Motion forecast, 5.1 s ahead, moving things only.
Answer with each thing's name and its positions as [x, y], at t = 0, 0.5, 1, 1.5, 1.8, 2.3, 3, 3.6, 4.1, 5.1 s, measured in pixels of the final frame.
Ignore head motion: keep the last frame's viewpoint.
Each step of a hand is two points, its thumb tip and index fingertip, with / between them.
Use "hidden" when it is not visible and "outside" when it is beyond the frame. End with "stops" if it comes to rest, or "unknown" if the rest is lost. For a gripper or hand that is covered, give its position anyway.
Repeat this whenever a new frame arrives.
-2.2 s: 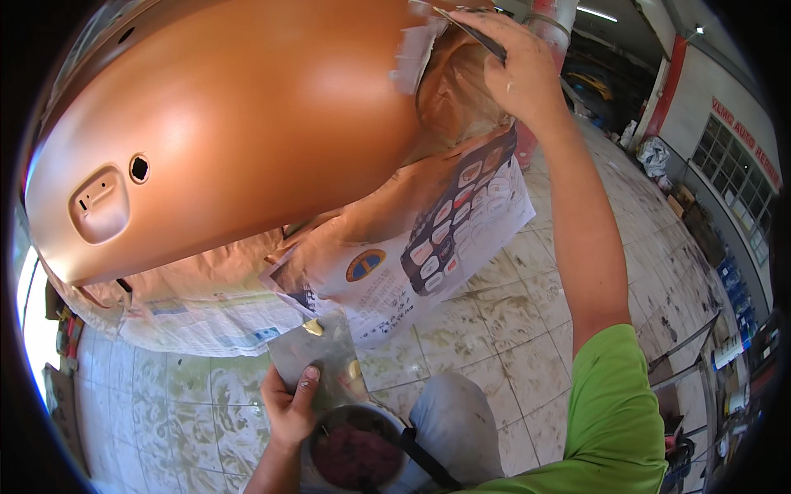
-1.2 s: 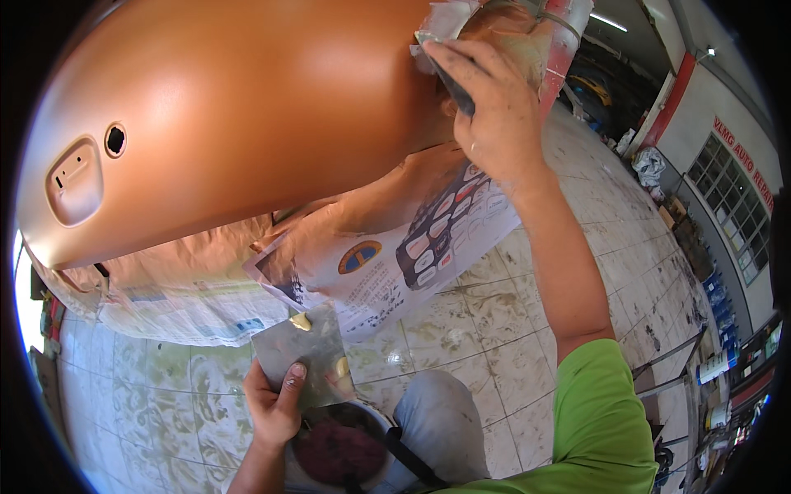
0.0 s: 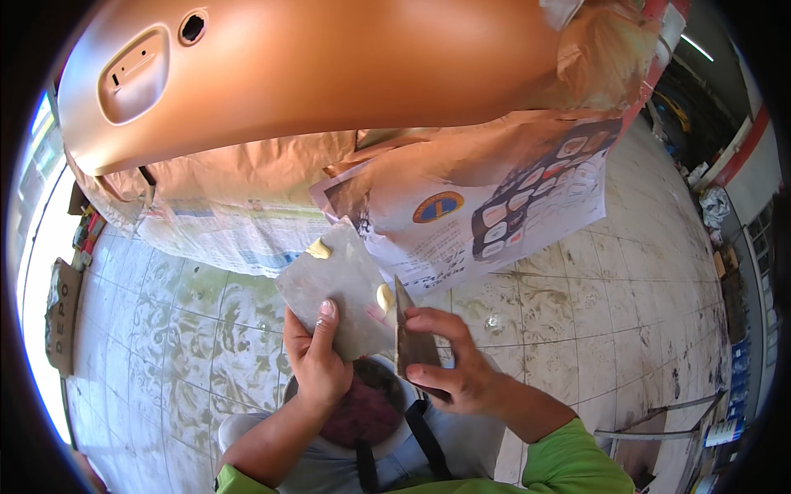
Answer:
metal putty spreader: [417, 340] [440, 310] [410, 332] [362, 324] [319, 312] [254, 210] [247, 168] [216, 222] [203, 175] [212, 196]
metal plate with putty blobs: [337, 291] [358, 314] [344, 295] [237, 272] [193, 254] [216, 317] [215, 320] [239, 354] [260, 363] [260, 359]
left hand: [324, 302]/[321, 280] [357, 327]/[346, 309] [328, 293]/[327, 277] [236, 290]/[227, 270] [180, 263]/[181, 247] [203, 317]/[208, 303] [204, 320]/[211, 310] [230, 352]/[237, 346] [252, 361]/[258, 357] [252, 357]/[256, 346]
right hand: [405, 381]/[400, 376] [439, 338]/[408, 316] [402, 359]/[395, 356] [373, 347]/[345, 316] [329, 336]/[338, 270] [261, 233]/[225, 191] [264, 195]/[218, 146] [225, 236]/[193, 202] [223, 197]/[173, 157] [193, 217]/[189, 185]

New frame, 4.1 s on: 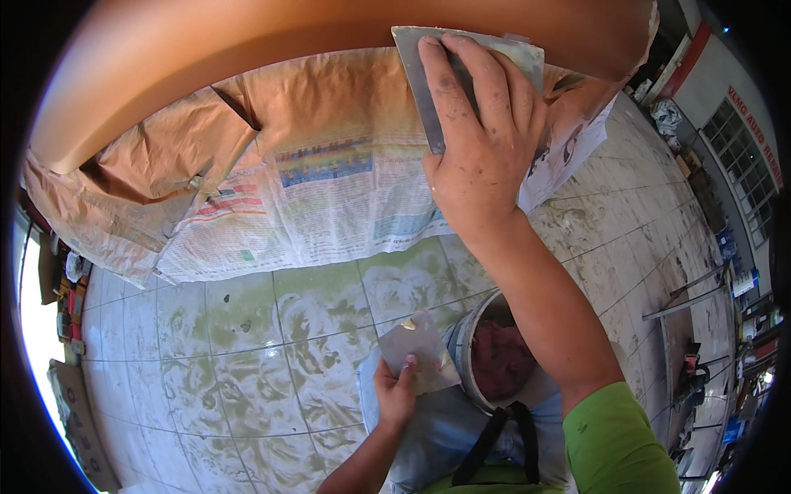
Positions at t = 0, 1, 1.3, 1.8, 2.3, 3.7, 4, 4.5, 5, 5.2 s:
metal putty spreader: [467, 84] [480, 112] [596, 187] [677, 112] outside [651, 19] [661, 87] [645, 246] [589, 401] [545, 410]
metal plate with putty blobs: [418, 353] [420, 348] [383, 334] [536, 368] [555, 382] [554, 401] [545, 406] [544, 425] [558, 353] [473, 388]
left hand: [410, 356]/[408, 349] [411, 351]/[405, 337] [375, 340]/[364, 324] [529, 374]/[514, 358] [552, 385]/[530, 367] [548, 402]/[530, 390] [543, 409]/[526, 394] [543, 427]/[518, 411] [564, 352]/[530, 332] [478, 403]/[450, 367]
right hand: [451, 123]/[425, 47] [437, 146]/[437, 96] [583, 217]/[601, 160] [678, 129]/[675, 92] [640, 12]/outside [652, 33]/[644, 7] [665, 115]/[658, 71] [649, 263]/[644, 231] [568, 445]/[597, 411] [534, 445]/[531, 420]

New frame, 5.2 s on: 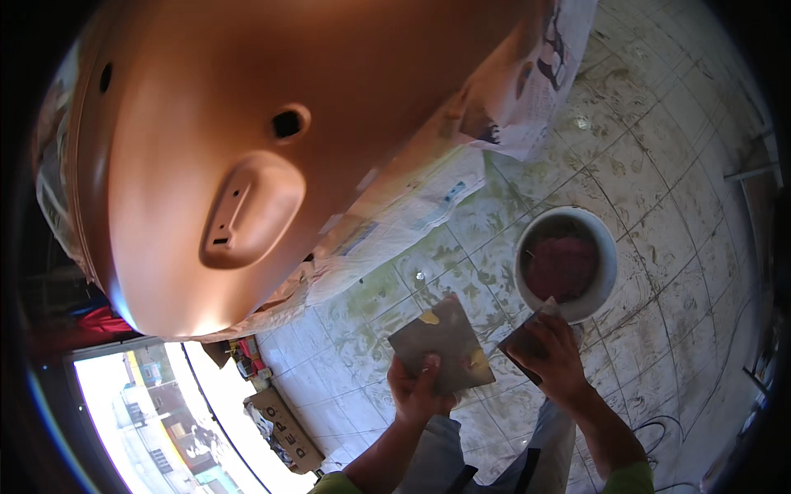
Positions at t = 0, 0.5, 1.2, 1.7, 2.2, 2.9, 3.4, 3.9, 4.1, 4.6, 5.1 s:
metal putty spreader: [529, 342] [368, 413] [403, 337] [331, 323] [386, 295] [306, 272] [309, 268] [305, 272] [315, 276] [313, 284] [311, 276]
metal plate with putty blobs: [441, 346] [315, 364] [322, 343] [355, 341] [362, 340] [386, 319] stops
left hand: [439, 354]/[433, 336] [312, 373]/[311, 363] [323, 350]/[315, 339] [350, 345]/[349, 333] [354, 341]/[353, 328] [381, 319]/[382, 308] stops
right hand: [524, 365]/[510, 351] [364, 433]/[343, 428] [415, 345]/[387, 340] [350, 323]/[309, 319] [384, 305]/[386, 278] [311, 267]/[284, 278] [313, 263]/[287, 274] [310, 269]/[285, 278] [318, 275]/[294, 281] [312, 278]/[290, 288] [319, 276]/[292, 281]

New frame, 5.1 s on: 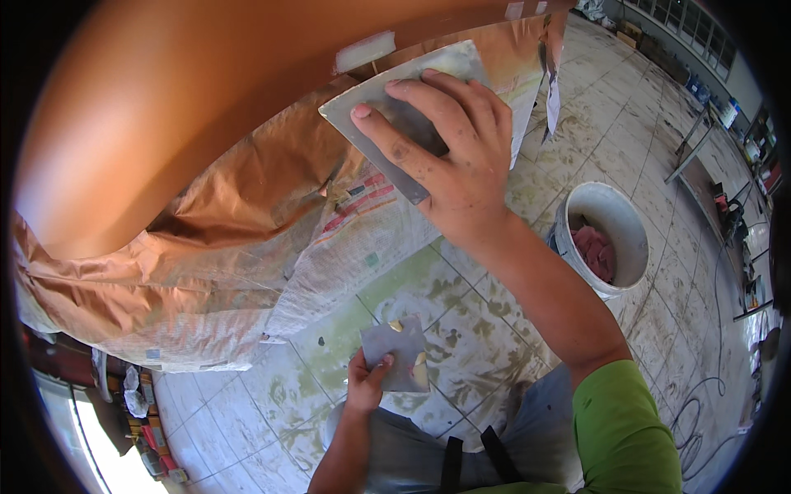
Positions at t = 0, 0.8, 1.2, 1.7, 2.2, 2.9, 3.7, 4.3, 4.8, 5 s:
metal putty spreader: [405, 114] [577, 222] [565, 249] [571, 232] [532, 220] [478, 254] [259, 191] [261, 206] [261, 213] [253, 191]
metal plate with putty blobs: [395, 356] [388, 352] [410, 339] [406, 355] [408, 371] [348, 423] [319, 395] [314, 408] stops
left hand: [389, 356]/[388, 344] [379, 351]/[377, 337] [401, 337]/[396, 322] [397, 354]/[382, 326] [390, 383]/[371, 356] [332, 433]/[315, 404] [301, 396]/[299, 365] [297, 412]/[299, 378] stops
right hand: [396, 146]/[359, 111] [585, 240]/[593, 203] [611, 229]/[570, 219] [605, 222]/[576, 203] [576, 199]/[529, 187] [478, 307]/[459, 250] [246, 257]/[213, 198] [248, 258]/[218, 205] [258, 270]/[218, 209] [251, 254]/[211, 191]

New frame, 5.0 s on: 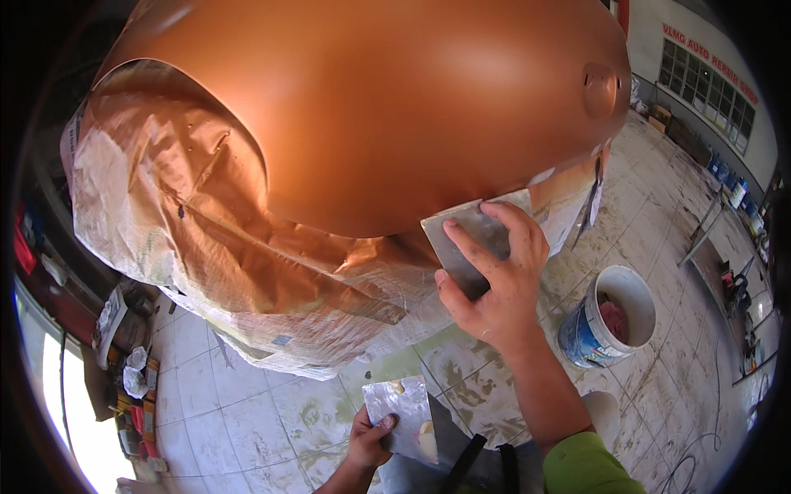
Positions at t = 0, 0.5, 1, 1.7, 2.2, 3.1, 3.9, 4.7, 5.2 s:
metal putty spreader: [476, 238] [477, 433] [504, 388] [563, 281] [282, 75] [272, 73] [214, 47] [304, 132] [283, 88]
metal plate with putty blobs: [400, 417] [400, 367] [439, 360] [448, 400] [411, 420] [408, 429] [396, 440] [387, 442] [394, 432]
left hand: [387, 419]/[389, 394] [395, 380]/[383, 357] [436, 373]/[429, 359] [431, 409]/[433, 394] [397, 425]/[403, 410] [394, 429]/[401, 420] [380, 445]/[386, 430] [373, 450]/[381, 432] [379, 434]/[385, 424]
right hand: [449, 275]/[451, 230] [480, 481]/[462, 446] [495, 412]/[484, 389] [568, 292]/[553, 241] [344, 98]/[248, 70] [326, 91]/[239, 71] [236, 41]/[223, 32] [363, 140]/[295, 110] [319, 121]/[255, 93]

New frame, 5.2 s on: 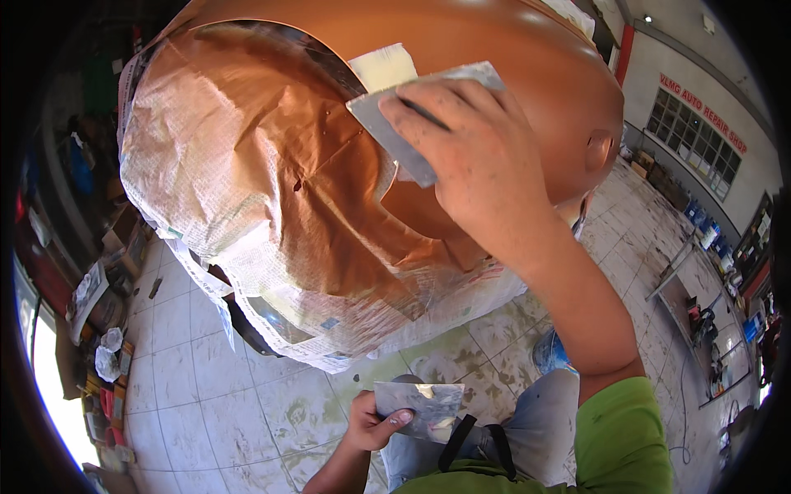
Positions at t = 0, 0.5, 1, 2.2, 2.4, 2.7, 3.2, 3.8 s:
metal putty spreader: [420, 117] [393, 52] [423, 163] [554, 330] [562, 326] [579, 282] [605, 140] [559, 83]
metal plate with putty blobs: [419, 410] [418, 417] [418, 411] [520, 321] [540, 300] [529, 234] [517, 282] [502, 297]
left hand: [406, 413]/[411, 403] [405, 422]/[408, 409] [406, 417]/[410, 405] [518, 334]/[517, 324] [538, 311]/[532, 299] [535, 257]/[519, 241] [516, 296]/[501, 282] [499, 310]/[492, 303]
right hand: [439, 149]/[398, 113] [439, 59]/[399, 42] [432, 185]/[414, 157] [545, 364]/[536, 344] [549, 359]/[540, 342] [578, 297]/[580, 267] [600, 164]/[602, 129] [566, 101]/[550, 73]

